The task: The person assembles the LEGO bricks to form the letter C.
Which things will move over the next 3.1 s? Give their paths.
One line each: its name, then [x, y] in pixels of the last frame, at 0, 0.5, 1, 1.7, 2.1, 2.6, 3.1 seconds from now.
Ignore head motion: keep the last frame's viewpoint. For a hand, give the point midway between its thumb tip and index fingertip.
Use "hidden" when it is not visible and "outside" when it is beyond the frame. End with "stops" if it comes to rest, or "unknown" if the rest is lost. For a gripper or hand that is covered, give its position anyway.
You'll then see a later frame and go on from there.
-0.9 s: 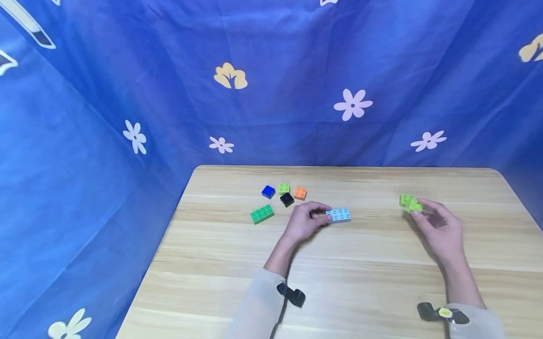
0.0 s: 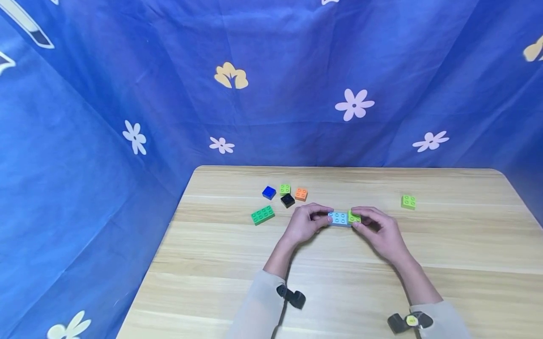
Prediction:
black square brick: [288, 200] [288, 200] [288, 200] [288, 199] [290, 201] [319, 208] [327, 213]
left hand: [320, 216] [319, 216] [312, 212] [273, 200] [277, 203] [303, 210] [313, 213]

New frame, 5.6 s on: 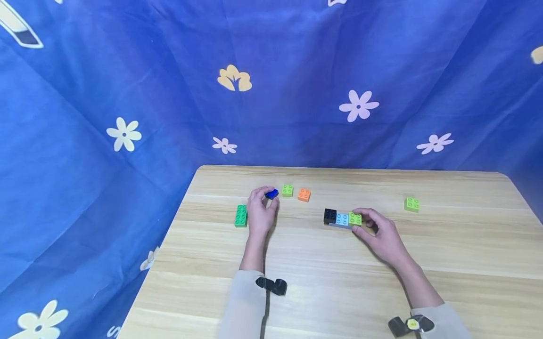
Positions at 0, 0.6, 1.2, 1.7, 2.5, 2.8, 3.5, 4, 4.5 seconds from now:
dark blue square brick: [271, 194] [289, 191] [330, 209] stops
lime green square brick: [288, 190] [288, 190] [288, 190] [288, 190] [288, 190] [288, 190] [288, 190] [288, 190] [311, 195]
left hand: [261, 194] [274, 192] [315, 210] [319, 213] [322, 213] [319, 210] [274, 187] [276, 190] [293, 196]

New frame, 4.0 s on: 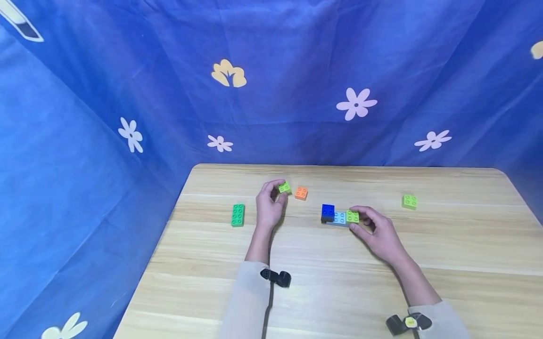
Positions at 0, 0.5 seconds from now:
lime green square brick: [284, 188] [307, 193]
left hand: [273, 188] [290, 194]

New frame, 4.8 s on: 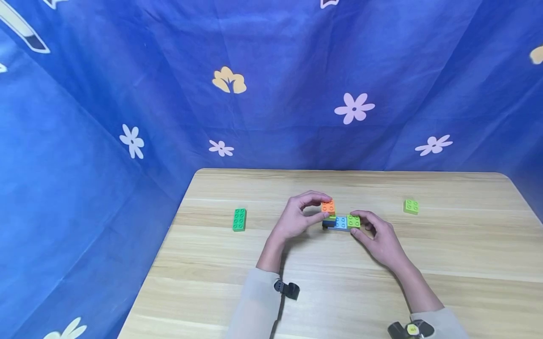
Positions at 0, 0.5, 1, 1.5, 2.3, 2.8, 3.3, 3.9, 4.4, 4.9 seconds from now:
dark green long brick: [239, 219] [239, 219] [239, 219] [239, 219] [239, 219] [247, 211] [267, 194] [299, 189] [334, 198] [344, 203]
left hand: [317, 208] [317, 214] [319, 216] [306, 207] [224, 206] [233, 207] [254, 195] [286, 190] [319, 199] [330, 204]

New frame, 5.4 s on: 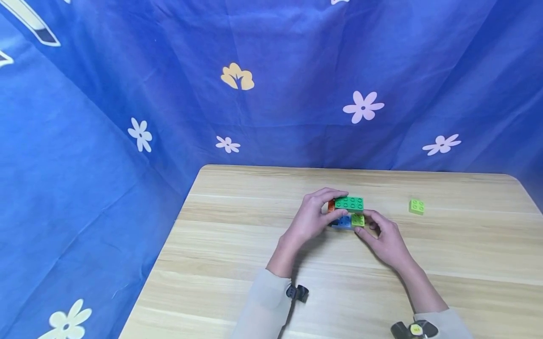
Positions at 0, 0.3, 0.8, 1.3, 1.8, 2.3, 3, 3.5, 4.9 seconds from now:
lime green square brick: [417, 206] [417, 206] [417, 206] [417, 206] [417, 206] [417, 208] [384, 209] [368, 211] [364, 208]
right hand: [343, 221] [343, 221] [343, 221] [359, 213] [409, 203] [402, 207] [369, 210] [350, 208] [345, 206]

